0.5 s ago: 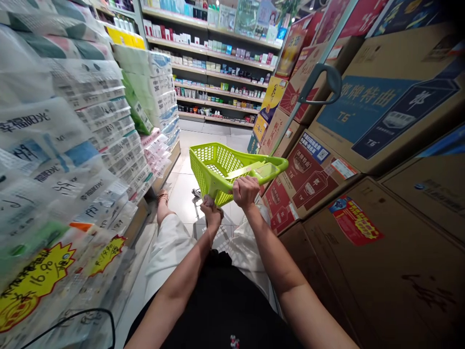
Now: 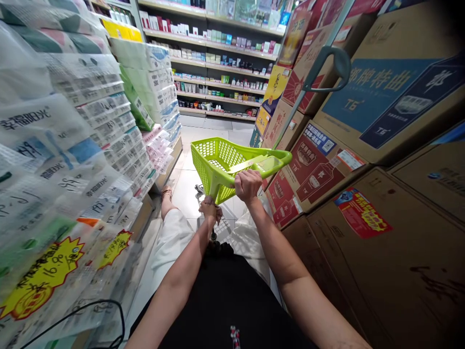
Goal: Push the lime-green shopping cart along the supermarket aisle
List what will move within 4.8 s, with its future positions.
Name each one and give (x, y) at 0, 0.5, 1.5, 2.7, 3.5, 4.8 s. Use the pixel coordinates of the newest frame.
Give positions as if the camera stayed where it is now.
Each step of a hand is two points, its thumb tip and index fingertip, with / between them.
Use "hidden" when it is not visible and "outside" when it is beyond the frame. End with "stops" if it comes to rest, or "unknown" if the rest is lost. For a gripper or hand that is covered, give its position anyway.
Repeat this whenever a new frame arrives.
lime-green shopping cart: (228, 168) (228, 167) (229, 169) (225, 169) (219, 174) (220, 175)
small pinkish-grey cloth: hidden (210, 189) (199, 175) (219, 167) (229, 171) (215, 176)
right hand: (237, 176)/(238, 184) (247, 177)/(247, 188) (251, 177)/(252, 187) (265, 170)/(259, 172) (250, 172)/(249, 175) (255, 172)/(254, 173)

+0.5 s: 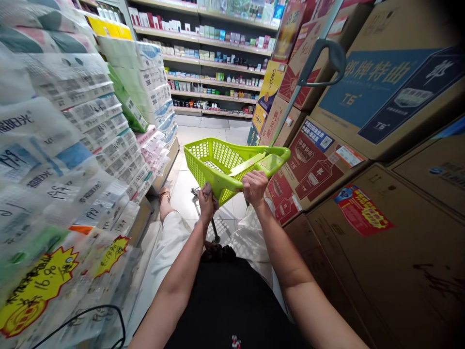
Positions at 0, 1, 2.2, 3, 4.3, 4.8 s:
lime-green shopping cart: (225, 169) (225, 171) (222, 171) (215, 176) stops
small pinkish-grey cloth: (208, 191) (196, 178) (216, 169) (226, 172) (213, 177) (209, 177)
left hand: (212, 193)/(208, 192) (201, 177)/(198, 175) (218, 174)/(221, 167) (221, 180)/(229, 172) (206, 182)/(213, 174) (203, 184)/(210, 176)
right hand: (244, 178)/(245, 189) (248, 178)/(250, 188) (262, 170)/(256, 172) (247, 173)/(247, 175) (252, 172)/(252, 173) (252, 173)/(250, 174)

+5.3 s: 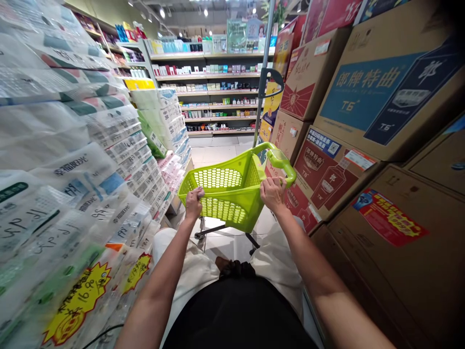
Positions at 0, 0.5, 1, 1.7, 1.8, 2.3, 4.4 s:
small pinkish-grey cloth: (199, 193) (177, 196) (180, 203) (190, 201) (203, 198) (222, 198) (213, 206)
left hand: (199, 198)/(203, 191) (181, 199)/(183, 192) (182, 204)/(180, 200) (198, 202)/(197, 197) (206, 202)/(205, 197) (224, 202)/(224, 197) (217, 205)/(214, 202)
right hand: (262, 184)/(261, 186) (263, 184)/(261, 186) (262, 185)/(261, 187) (262, 185)/(261, 188) (262, 185)/(261, 188) (272, 184)/(271, 180) (271, 190)/(268, 195)

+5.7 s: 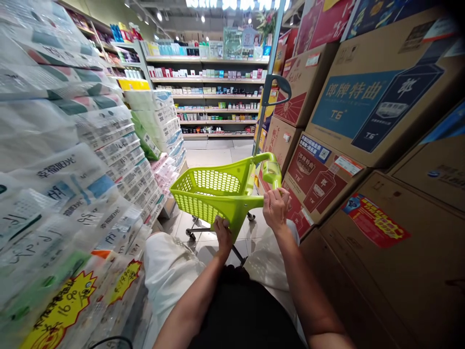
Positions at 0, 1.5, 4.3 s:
lime-green shopping cart: (221, 194) (220, 196) (229, 199)
small pinkish-grey cloth: (222, 223) (215, 212) hidden
right hand: (266, 195)/(263, 199) (267, 196)/(264, 202) (254, 195)/(255, 197)

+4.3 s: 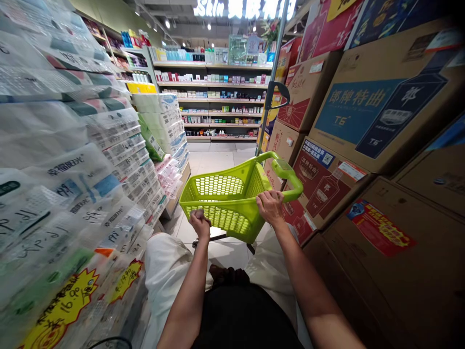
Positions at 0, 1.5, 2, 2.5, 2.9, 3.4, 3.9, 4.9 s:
small pinkish-grey cloth: hidden hidden (210, 210) (234, 206) (211, 204) (223, 205) (194, 211) (195, 205)
right hand: (258, 197)/(258, 199) (258, 199)/(259, 199) (260, 200)/(260, 200) (260, 199)/(261, 200) (260, 197)/(261, 198) (234, 210)/(232, 201) (240, 213)/(236, 201) (226, 216)/(231, 213)

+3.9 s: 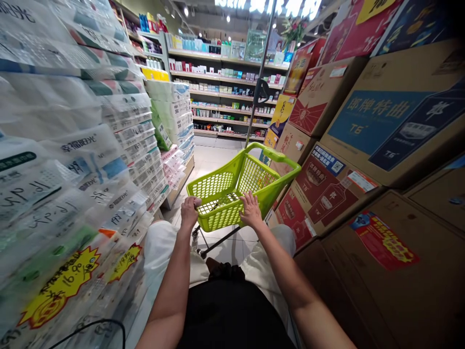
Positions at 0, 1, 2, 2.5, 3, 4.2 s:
lime-green shopping cart: (235, 191) (238, 191) (242, 191) (248, 190) (248, 186) (244, 181)
small pinkish-grey cloth: (196, 203) (197, 197) (199, 199) (200, 199) (199, 188) (204, 195)
right hand: (241, 211)/(238, 198) (227, 212)/(233, 209) (227, 211)/(233, 208) (228, 210)/(234, 208) (222, 200)/(226, 199) (222, 196)/(228, 195)

